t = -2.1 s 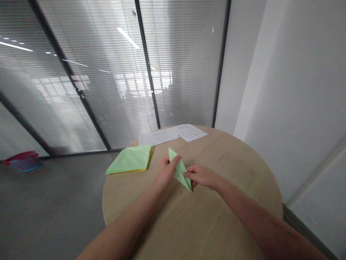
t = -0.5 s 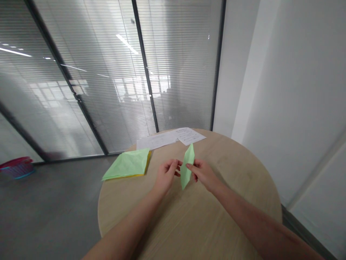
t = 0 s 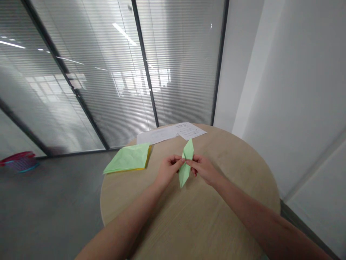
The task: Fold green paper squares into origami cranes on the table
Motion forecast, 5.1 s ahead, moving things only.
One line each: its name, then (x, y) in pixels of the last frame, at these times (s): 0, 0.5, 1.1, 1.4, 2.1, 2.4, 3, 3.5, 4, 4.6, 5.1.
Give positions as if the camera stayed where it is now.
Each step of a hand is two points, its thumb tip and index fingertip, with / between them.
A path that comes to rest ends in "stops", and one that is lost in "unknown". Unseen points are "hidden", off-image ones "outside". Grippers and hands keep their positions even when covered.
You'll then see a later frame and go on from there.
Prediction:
folded green origami paper: (186, 163) (186, 162) (186, 164) (190, 160) (190, 161) (187, 163) (184, 159) (184, 157) stops
left hand: (186, 159)/(184, 162) (186, 159)/(184, 164) (183, 157)/(182, 163) (187, 164)/(183, 173) (184, 159)/(184, 159) (185, 161)/(183, 158) (182, 159)/(178, 156) (181, 159)/(178, 160) (181, 164)/(183, 164) (185, 164)/(185, 162) (182, 164)/(184, 162)
right hand: (184, 160)/(187, 165) (184, 162)/(187, 167) (185, 164)/(188, 168) (189, 158)/(193, 163) (188, 160)/(190, 164) (185, 163)/(187, 166) (187, 159)/(187, 158) (184, 162)/(187, 162) stops

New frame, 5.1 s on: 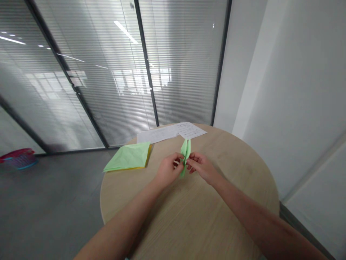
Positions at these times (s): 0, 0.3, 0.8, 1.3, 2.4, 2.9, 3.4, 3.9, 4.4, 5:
folded green origami paper: (185, 157) (184, 158) (183, 160) (183, 160) (183, 159) (184, 161) (184, 164) (185, 165) (186, 166) (184, 172)
left hand: (182, 164)/(185, 162) (182, 160)/(180, 156) (184, 158)/(177, 156) (184, 158)/(179, 159) (183, 157)/(181, 159) (184, 158)/(183, 159) (184, 158)/(184, 162) (185, 159)/(185, 161) (185, 159)/(186, 161) (186, 159)/(184, 165)
right hand: (185, 160)/(187, 162) (186, 160)/(186, 161) (186, 158)/(189, 160) (183, 161)/(191, 161) (186, 159)/(186, 158) (184, 160)/(186, 163) (184, 162)/(186, 165) (184, 163)/(183, 165) (185, 161)/(184, 166) (180, 167)/(182, 171)

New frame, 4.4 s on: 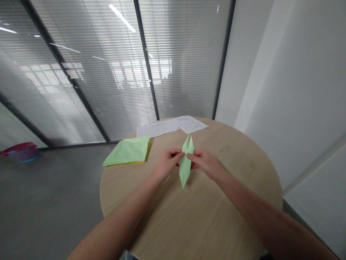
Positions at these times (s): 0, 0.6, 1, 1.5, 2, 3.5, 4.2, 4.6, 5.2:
folded green origami paper: (186, 161) (185, 167) (183, 174) (186, 170) (185, 171) (186, 175) (187, 174) (191, 160) (189, 157)
left hand: (186, 153)/(186, 156) (186, 153)/(184, 159) (182, 149)/(181, 156) (179, 147)/(180, 151) (183, 153)/(183, 157) (179, 148)/(182, 153) (168, 139)/(167, 145) (190, 157)/(183, 155) (185, 155)/(188, 153)
right hand: (185, 156)/(184, 160) (181, 162)/(182, 166) (179, 169)/(182, 172) (182, 165)/(184, 168) (181, 161)/(182, 167) (181, 167)/(184, 172) (184, 167)/(188, 172) (189, 151)/(189, 156) (191, 152)/(191, 152)

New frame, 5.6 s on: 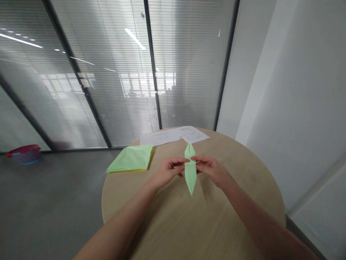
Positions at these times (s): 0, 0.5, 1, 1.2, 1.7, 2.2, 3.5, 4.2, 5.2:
folded green origami paper: (190, 168) (188, 168) (188, 167) (187, 167) (188, 168) (187, 168) (186, 166) (188, 155) (191, 158)
left hand: (187, 168)/(190, 164) (187, 165)/(188, 167) (188, 162)/(184, 156) (187, 161)/(187, 163) (187, 162)/(187, 167) (185, 162)/(184, 163) (182, 161)/(185, 162) (185, 163)/(185, 165) (190, 163)/(189, 169)
right hand: (195, 167)/(191, 160) (191, 168)/(189, 163) (190, 163)/(194, 158) (189, 164)/(189, 160) (189, 163)/(191, 168) (188, 164)/(189, 168) (191, 166)/(187, 161) (190, 165)/(189, 166) (191, 160)/(192, 165)

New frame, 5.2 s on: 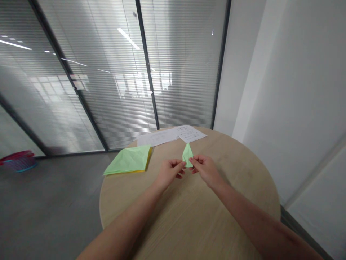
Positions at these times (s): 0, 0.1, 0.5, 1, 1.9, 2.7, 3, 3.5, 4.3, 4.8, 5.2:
left hand: (187, 163)/(186, 168) (187, 163)/(186, 169) (186, 163)/(184, 169) (184, 160)/(183, 164) (183, 165)/(186, 164) (185, 165)/(184, 160) (186, 164)/(184, 160) (185, 163)/(181, 163) (181, 161)/(182, 159) (185, 164)/(180, 150) (183, 161)/(178, 154)
right hand: (188, 159)/(189, 164) (188, 159)/(189, 163) (186, 162)/(186, 162) (187, 160)/(191, 160) (185, 166)/(183, 161) (184, 169)/(185, 164) (186, 165)/(190, 162) (185, 163)/(184, 166) (184, 166)/(187, 170) (187, 161)/(191, 148) (187, 162)/(191, 148)

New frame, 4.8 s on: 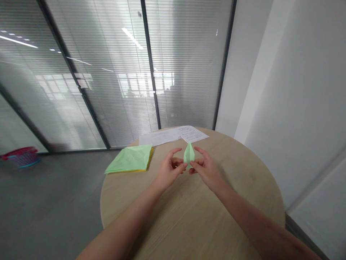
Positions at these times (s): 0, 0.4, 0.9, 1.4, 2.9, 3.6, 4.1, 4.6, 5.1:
left hand: (187, 164)/(182, 150) (185, 161)/(180, 154) (186, 163)/(184, 155) (186, 164)/(188, 162) (186, 162)/(187, 166) (183, 160)/(186, 159) (187, 161)/(186, 156) (185, 162)/(185, 156) (185, 163)/(186, 164)
right hand: (189, 162)/(193, 148) (189, 163)/(193, 148) (190, 161)/(194, 156) (191, 160)/(194, 160) (189, 163)/(188, 165) (187, 164)/(183, 161) (189, 164)/(192, 163) (189, 163)/(194, 160) (190, 165)/(189, 163)

